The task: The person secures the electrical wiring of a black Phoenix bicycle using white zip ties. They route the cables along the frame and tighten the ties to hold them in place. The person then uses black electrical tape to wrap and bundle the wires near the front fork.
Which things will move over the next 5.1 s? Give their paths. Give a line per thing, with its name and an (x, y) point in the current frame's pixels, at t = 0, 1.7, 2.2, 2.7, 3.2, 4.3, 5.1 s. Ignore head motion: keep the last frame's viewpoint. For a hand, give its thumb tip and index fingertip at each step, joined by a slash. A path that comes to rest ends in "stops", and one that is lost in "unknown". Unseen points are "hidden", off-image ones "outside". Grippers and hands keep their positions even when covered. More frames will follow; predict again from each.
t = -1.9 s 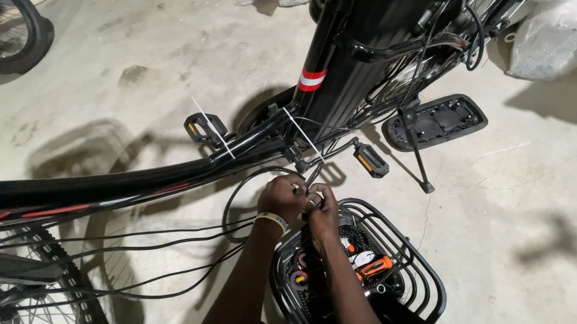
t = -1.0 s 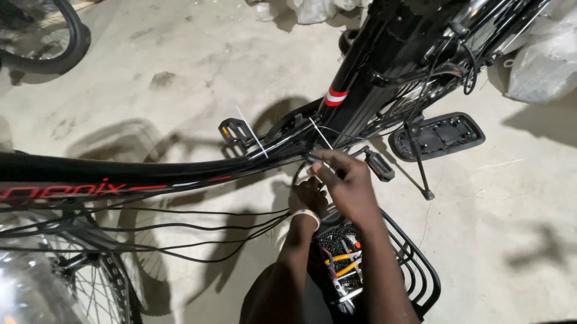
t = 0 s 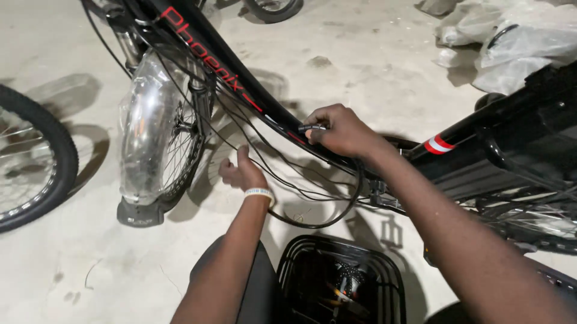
black spiral cable wrap: (353, 200) hidden (298, 227) (235, 208) (309, 205) (312, 220) (325, 235)
bundle of thin black bicycle cables: (257, 157) (246, 206) (255, 204) (263, 187) (254, 195) (252, 167) (251, 178)
left hand: (245, 143)/(228, 157) (233, 183)/(260, 186) (256, 189)/(264, 183) (296, 187)/(239, 176) (243, 178)/(263, 169) (250, 161)/(259, 145) (255, 171)/(251, 159)

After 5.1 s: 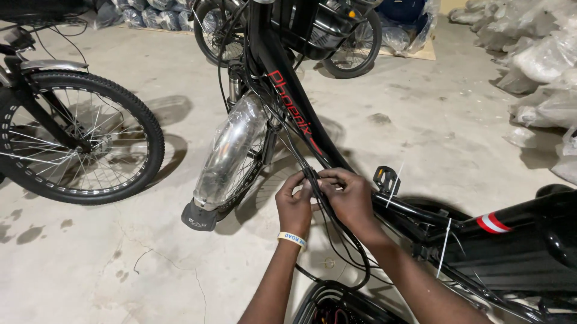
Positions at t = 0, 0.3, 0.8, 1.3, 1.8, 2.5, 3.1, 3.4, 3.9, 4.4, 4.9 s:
black spiral cable wrap: (364, 259) (363, 261) (361, 263) (358, 266) (362, 258) (344, 256) (348, 264) (348, 262) (359, 264) (333, 258) (350, 261)
bundle of thin black bicycle cables: (311, 180) (309, 180) (309, 180) (309, 182) (310, 184) (310, 180) (299, 180) (299, 179) (298, 183) (294, 178) (297, 186)
left hand: (310, 183)/(309, 172) (306, 181)/(309, 176) (305, 176)/(309, 180) (306, 180)/(312, 183) (305, 183)/(310, 188) (303, 180)/(308, 181) (288, 176)/(293, 174) (291, 177)/(295, 174) (300, 185)/(299, 184) (289, 179)/(287, 178) (300, 192)/(297, 188)
right hand: (322, 181)/(319, 172) (320, 180)/(310, 165) (321, 182)/(309, 168) (320, 192)/(315, 185) (323, 199)/(312, 184) (320, 183)/(320, 170) (307, 182)/(303, 175) (307, 184)/(304, 177) (306, 180)/(302, 177) (302, 185)/(296, 177) (304, 186)/(297, 180)

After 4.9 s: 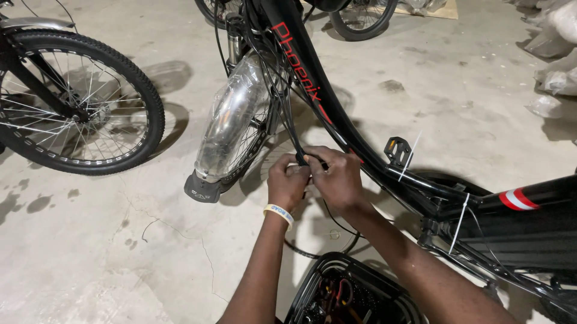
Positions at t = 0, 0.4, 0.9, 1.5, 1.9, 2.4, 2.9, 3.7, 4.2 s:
black spiral cable wrap: (356, 238) (353, 234) (354, 230) (353, 239) (357, 230) (356, 237) (354, 239) (350, 223) (352, 222)
bundle of thin black bicycle cables: (301, 159) (301, 149) (304, 144) (307, 145) (307, 144) (314, 143) (314, 143) (306, 142) (313, 147)
left hand: (305, 165)/(302, 161) (302, 159)/(299, 154) (306, 153)/(307, 147) (301, 154)/(308, 145) (306, 156)/(309, 147) (309, 154)/(310, 143) (311, 152)/(313, 143) (307, 148)/(309, 138) (319, 159)/(317, 137)
right hand: (309, 159)/(302, 153) (310, 149)/(303, 142) (312, 146)/(310, 140) (318, 152)/(316, 146) (317, 149)/(310, 139) (318, 153)/(316, 142) (324, 152)/(319, 141) (324, 165)/(322, 160) (329, 168)/(328, 160)

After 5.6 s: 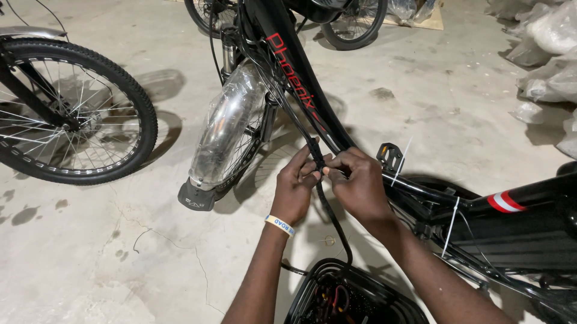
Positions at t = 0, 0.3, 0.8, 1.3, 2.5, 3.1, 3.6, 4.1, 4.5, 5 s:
black spiral cable wrap: (341, 234) (336, 235) (343, 232) (354, 234) (346, 232) (340, 217) (349, 222) (336, 221) (328, 217) (325, 213)
bundle of thin black bicycle cables: (317, 157) (316, 156) (320, 156) (322, 156) (321, 157) (317, 144) (313, 153) (307, 154) (303, 150) (305, 148)
left hand: (318, 173)/(317, 138) (316, 177)/(313, 142) (317, 174)/(316, 144) (317, 182)/(322, 148) (320, 172)/(322, 155) (312, 158)/(318, 147) (316, 153)/(314, 146) (299, 135)/(298, 133) (290, 124)/(294, 120) (293, 134)/(292, 118)
right hand: (326, 172)/(328, 169) (325, 173)/(327, 171) (332, 171)/(329, 167) (330, 173)/(329, 172) (327, 151)/(321, 147) (312, 146)/(306, 125) (332, 175)/(333, 171) (333, 199)/(339, 199) (328, 194)/(332, 192) (312, 148)/(309, 134)

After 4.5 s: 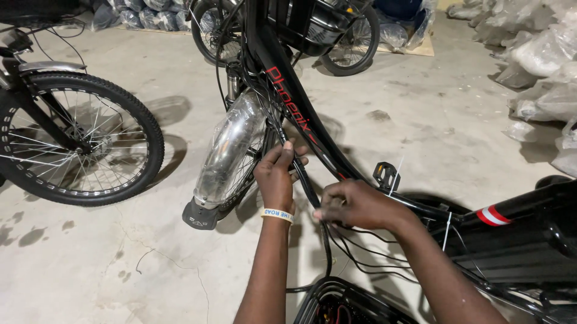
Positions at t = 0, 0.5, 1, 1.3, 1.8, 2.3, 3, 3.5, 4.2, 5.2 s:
black spiral cable wrap: (325, 232) (322, 229) (317, 223) (320, 226) (320, 216) (314, 219) (315, 220) (319, 222) (318, 218) (313, 220)
left hand: (288, 145)/(291, 141) (290, 154)/(290, 140) (296, 164)/(296, 157) (298, 163)/(298, 158) (295, 163)/(296, 153) (292, 166)/(297, 155) (294, 167)/(297, 158) (296, 167)/(296, 157) (294, 169)/(291, 153) (296, 166)/(295, 155)
right hand: (325, 210)/(328, 208) (309, 167)/(306, 154) (311, 162)/(301, 149) (297, 158)/(303, 150) (306, 147)/(302, 142) (293, 146)/(297, 139) (297, 154)/(289, 128) (305, 153)/(301, 133) (303, 166)/(293, 151) (311, 170)/(312, 153)

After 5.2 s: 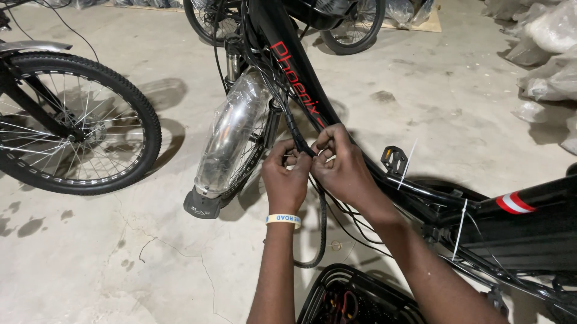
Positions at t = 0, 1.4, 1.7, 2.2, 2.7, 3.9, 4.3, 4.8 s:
right hand: (320, 159)/(321, 140) (317, 155)/(308, 131) (323, 155)/(314, 135) (310, 144)/(313, 131) (311, 136)/(302, 119) (306, 138)/(306, 115) (307, 145)/(298, 117) (310, 142)/(301, 129)

